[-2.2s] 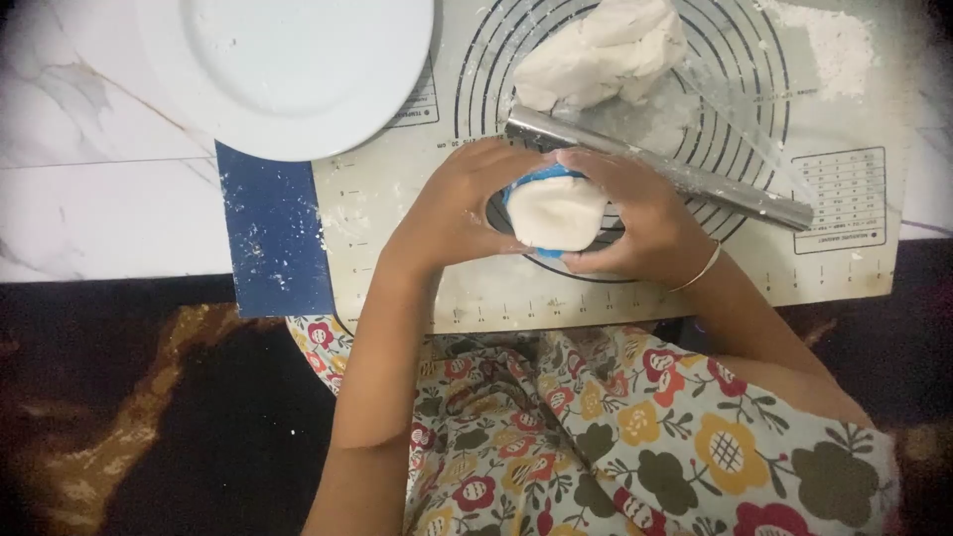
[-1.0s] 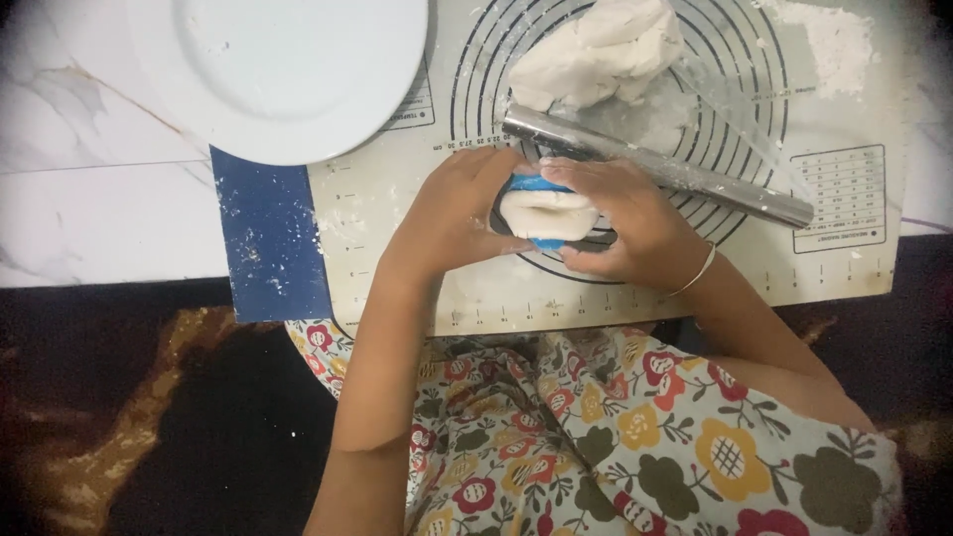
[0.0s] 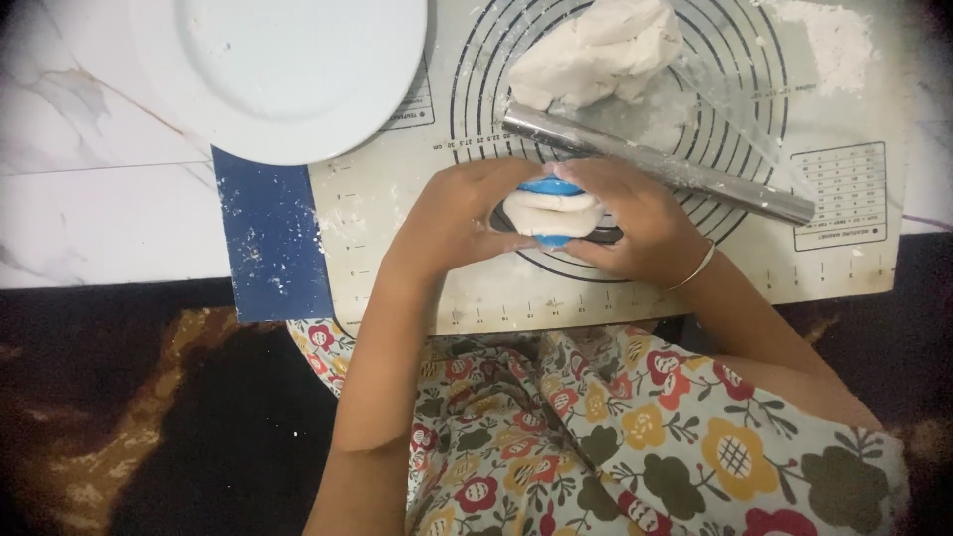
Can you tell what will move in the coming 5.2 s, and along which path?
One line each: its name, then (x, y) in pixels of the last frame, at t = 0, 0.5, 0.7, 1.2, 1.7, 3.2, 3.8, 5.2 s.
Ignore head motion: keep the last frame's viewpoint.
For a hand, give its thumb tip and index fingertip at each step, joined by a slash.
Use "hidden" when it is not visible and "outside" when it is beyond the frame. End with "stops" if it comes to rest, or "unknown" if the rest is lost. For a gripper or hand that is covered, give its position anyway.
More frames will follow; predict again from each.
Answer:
blue plastic dumpling press: (551, 205) (550, 205) (550, 204) (550, 206) (567, 185) (531, 176) (550, 198) (520, 158)
white dough dumpling: (552, 213) (553, 211) (553, 210) (552, 208) (573, 150) (539, 145) hidden (522, 144)
curved strip of excess dough: hidden hidden hidden hidden hidden hidden (584, 189) (592, 147)
left hand: (547, 250)/(548, 172) (546, 242)/(549, 175) (547, 243)/(549, 176) (552, 243)/(549, 178) (530, 188)/(533, 107) (532, 171)/(513, 101) (566, 208)/(570, 133) (511, 168)/(484, 85)
right hand: (554, 238)/(562, 170) (558, 237)/(563, 173) (558, 237)/(560, 175) (556, 236)/(561, 181) (595, 195)/(588, 144) (566, 198)/(571, 142) (565, 193)/(565, 154) (592, 189)/(600, 127)

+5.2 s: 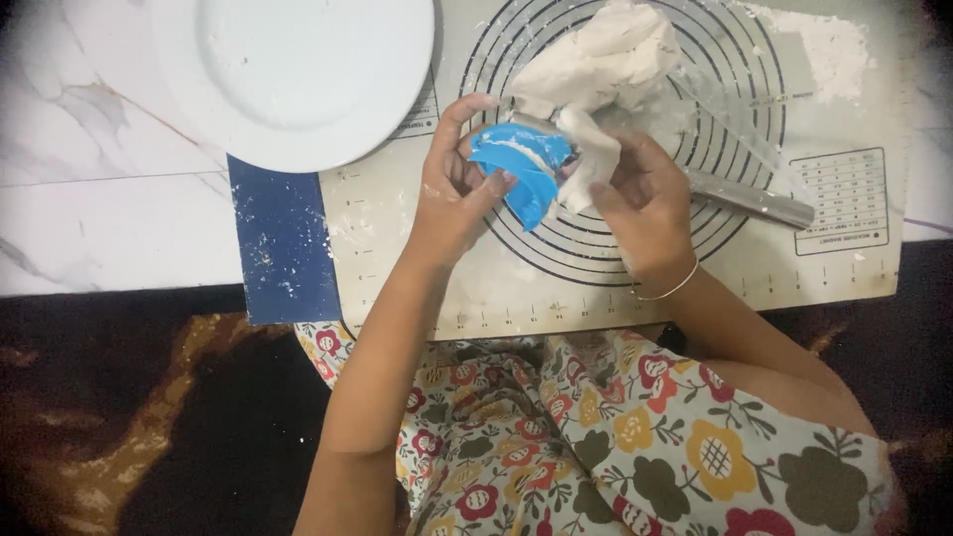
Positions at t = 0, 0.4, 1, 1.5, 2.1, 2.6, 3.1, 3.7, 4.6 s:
blue plastic dumpling press: (521, 168) (483, 144) (515, 179) (503, 162) (504, 158) (494, 145) (495, 139) (496, 141) (494, 148)
white dough dumpling: (523, 155) (493, 140) hidden hidden hidden hidden hidden hidden hidden
curved strip of excess dough: (587, 158) (574, 175) (543, 220) stops
left hand: (512, 178)/(486, 100) (464, 149)/(443, 82) (513, 208)/(500, 102) (497, 189)/(465, 102) (502, 181)/(460, 106) (496, 160)/(454, 97) (499, 152)/(452, 90) (500, 153)/(451, 91) (498, 166)/(456, 95)
right hand: (592, 198)/(599, 138) (580, 207)/(579, 145) (510, 250)/(517, 165) (508, 233)/(528, 156) (496, 215)/(527, 170) (497, 202)/(527, 167) (515, 185)/(533, 167) (517, 188)/(538, 174) (531, 202)/(530, 178)

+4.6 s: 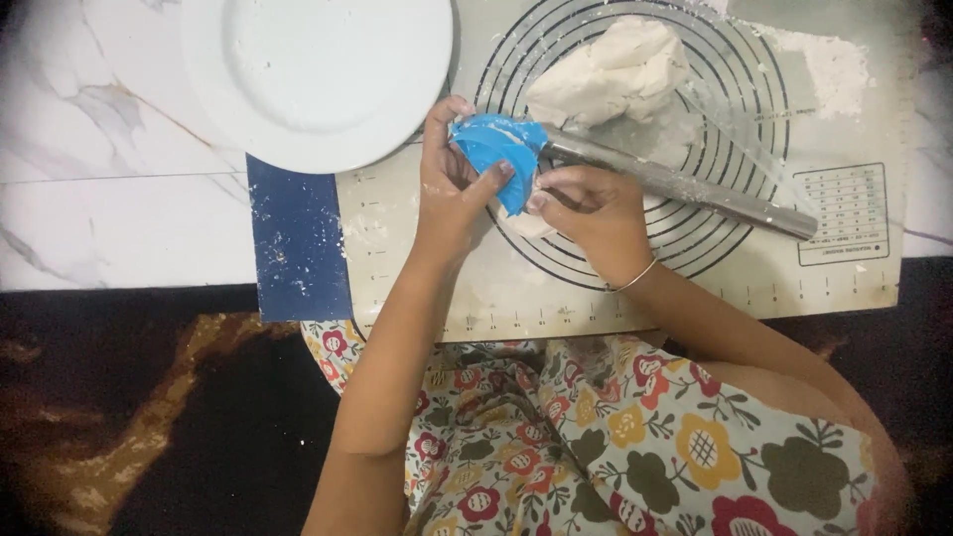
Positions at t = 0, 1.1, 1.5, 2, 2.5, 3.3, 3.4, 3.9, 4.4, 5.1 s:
blue plastic dumpling press: (502, 156) (535, 197) (539, 206) (539, 223) (532, 229) (531, 216) (528, 213) (521, 185) (512, 167) (512, 156)
left hand: (506, 173)/(467, 106) (518, 201)/(510, 112) (528, 213)/(526, 122) (527, 232)/(533, 128) (519, 245)/(533, 135) (517, 235)/(501, 108) (514, 229)/(499, 105) (508, 207)/(477, 90) (499, 190)/(460, 84) (497, 172)/(462, 88)
right hand: (537, 209)/(536, 185) (530, 250)/(530, 146) (548, 257)/(548, 159) (553, 269)/(545, 149) (560, 275)/(537, 161) (523, 273)/(516, 166) (519, 268)/(518, 168) (521, 250)/(527, 168) (511, 229)/(532, 177) (514, 215)/(537, 185)

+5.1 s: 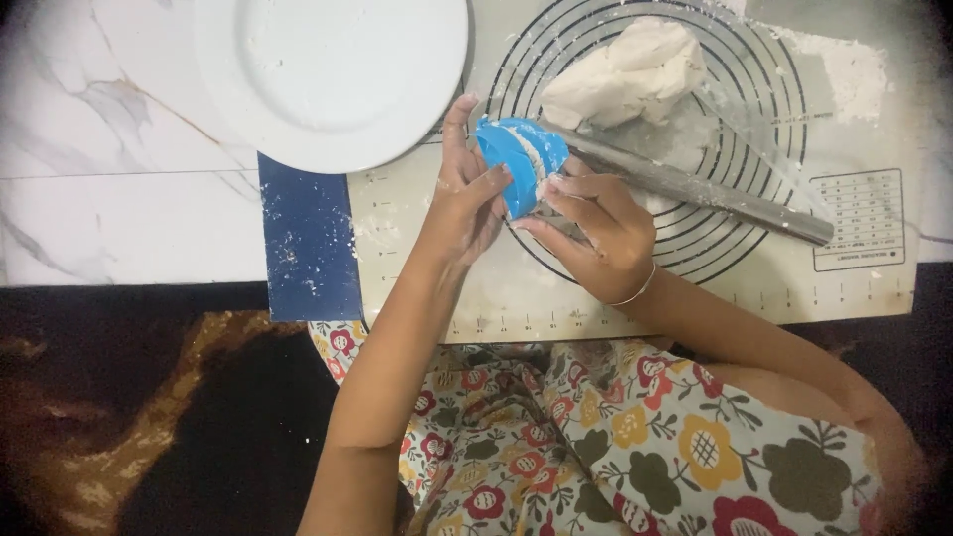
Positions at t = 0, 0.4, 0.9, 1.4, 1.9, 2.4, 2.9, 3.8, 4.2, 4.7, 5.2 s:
blue plastic dumpling press: (521, 162) (518, 156) (518, 155) (490, 147) (512, 166) (536, 184) (529, 180) (532, 186) (572, 156) (577, 159) (588, 146)
white dough dumpling: hidden hidden hidden (497, 141) (520, 163) (545, 183) (540, 178) (533, 184) (573, 164) (574, 170) (568, 176)
left hand: (507, 178)/(474, 98) (505, 173)/(468, 94) (506, 167)/(468, 101) (470, 157)/(439, 100) (493, 167)/(464, 101) (517, 179)/(491, 117) (515, 176)/(478, 114) (527, 211)/(489, 122) (556, 212)/(547, 169) (558, 205)/(553, 188) (531, 177)/(549, 166)
right hand: (522, 220)/(545, 190) (530, 213)/(542, 205) (535, 212)/(540, 205) (560, 211)/(551, 200) (535, 233)/(564, 148) (542, 222)/(561, 133) (554, 208)/(563, 129) (571, 208)/(584, 149) (586, 190)/(605, 178) (604, 179)/(613, 182) (661, 151)/(666, 118)

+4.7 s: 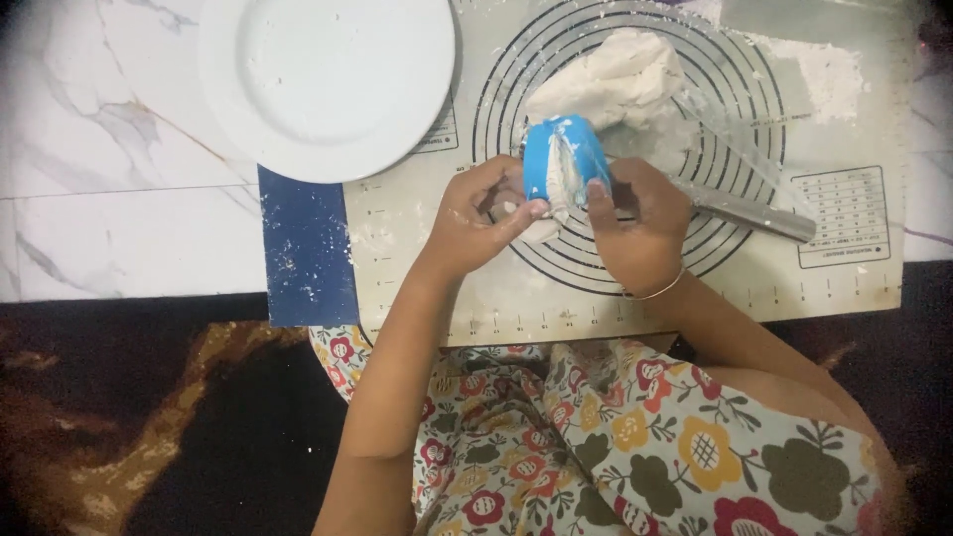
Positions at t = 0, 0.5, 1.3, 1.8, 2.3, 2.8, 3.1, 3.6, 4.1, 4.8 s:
blue plastic dumpling press: (564, 159) (576, 145) (578, 146) (576, 148) (557, 145) (481, 116) (455, 119) (455, 111) stops
white dough dumpling: (561, 170) (556, 177) (571, 182) (577, 176) (597, 178) (591, 156) (574, 153) (552, 178) (555, 192) (548, 162)
left hand: (546, 206)/(541, 189) (518, 178)/(536, 167) (547, 192)/(554, 168) (550, 191)/(554, 165) (524, 171)/(531, 152) (465, 131)/(452, 113) (451, 145)/(421, 105) (563, 209)/(538, 144) (566, 216)/(549, 156) (462, 199)/(544, 116)
right hand: (592, 178)/(602, 181) (650, 149)/(655, 115) (566, 191)/(587, 141) (548, 203)/(583, 155) (588, 174)/(599, 166) (619, 162)/(598, 124) (599, 167)/(586, 98) (559, 196)/(573, 140) (565, 213)/(571, 161) (545, 199)/(561, 139)

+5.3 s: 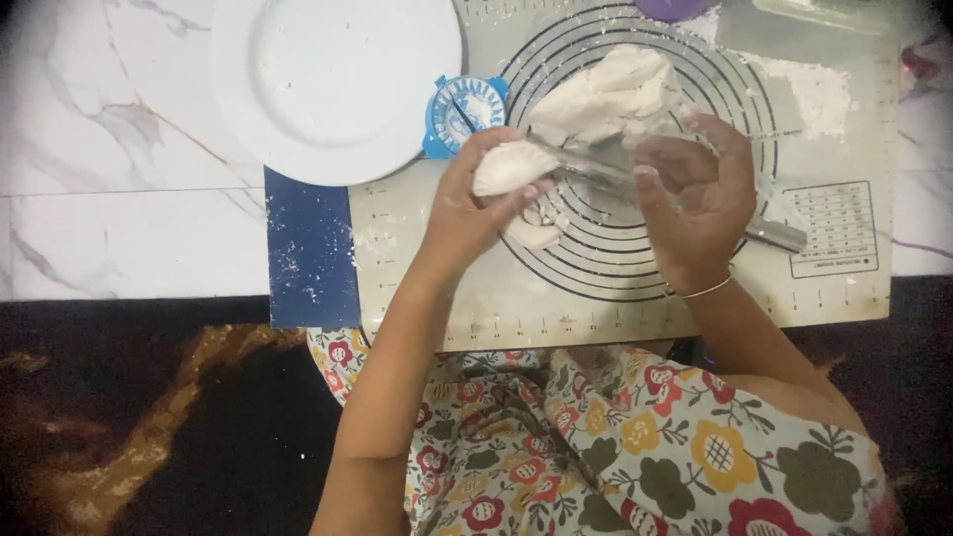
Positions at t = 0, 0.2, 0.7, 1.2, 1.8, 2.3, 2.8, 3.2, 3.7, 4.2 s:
blue plastic dumpling press: (466, 116) (466, 116) (466, 116) (466, 116) (463, 128) (522, 150) (531, 165) (527, 166) (528, 170) (525, 183)
white dough dumpling: (512, 167) (444, 139) (349, 11) outside outside stops
left hand: (543, 192)/(523, 130) (465, 157)/(447, 101) (351, 36)/outside (367, 7)/outside (472, 180)/(491, 91) (565, 194)/(543, 98) (568, 201)/(552, 129) (562, 205)/(542, 123) (566, 206)/(541, 130) (566, 228)/(543, 153)
right hand: (635, 170)/(689, 115) (630, 188)/(671, 137) (599, 206)/(598, 176) (486, 264)/(477, 202) (507, 250)/(503, 195) (538, 194)/(559, 168) (552, 195)/(585, 144) (543, 198)/(569, 165) (554, 195)/(573, 165) (548, 218)/(550, 197)

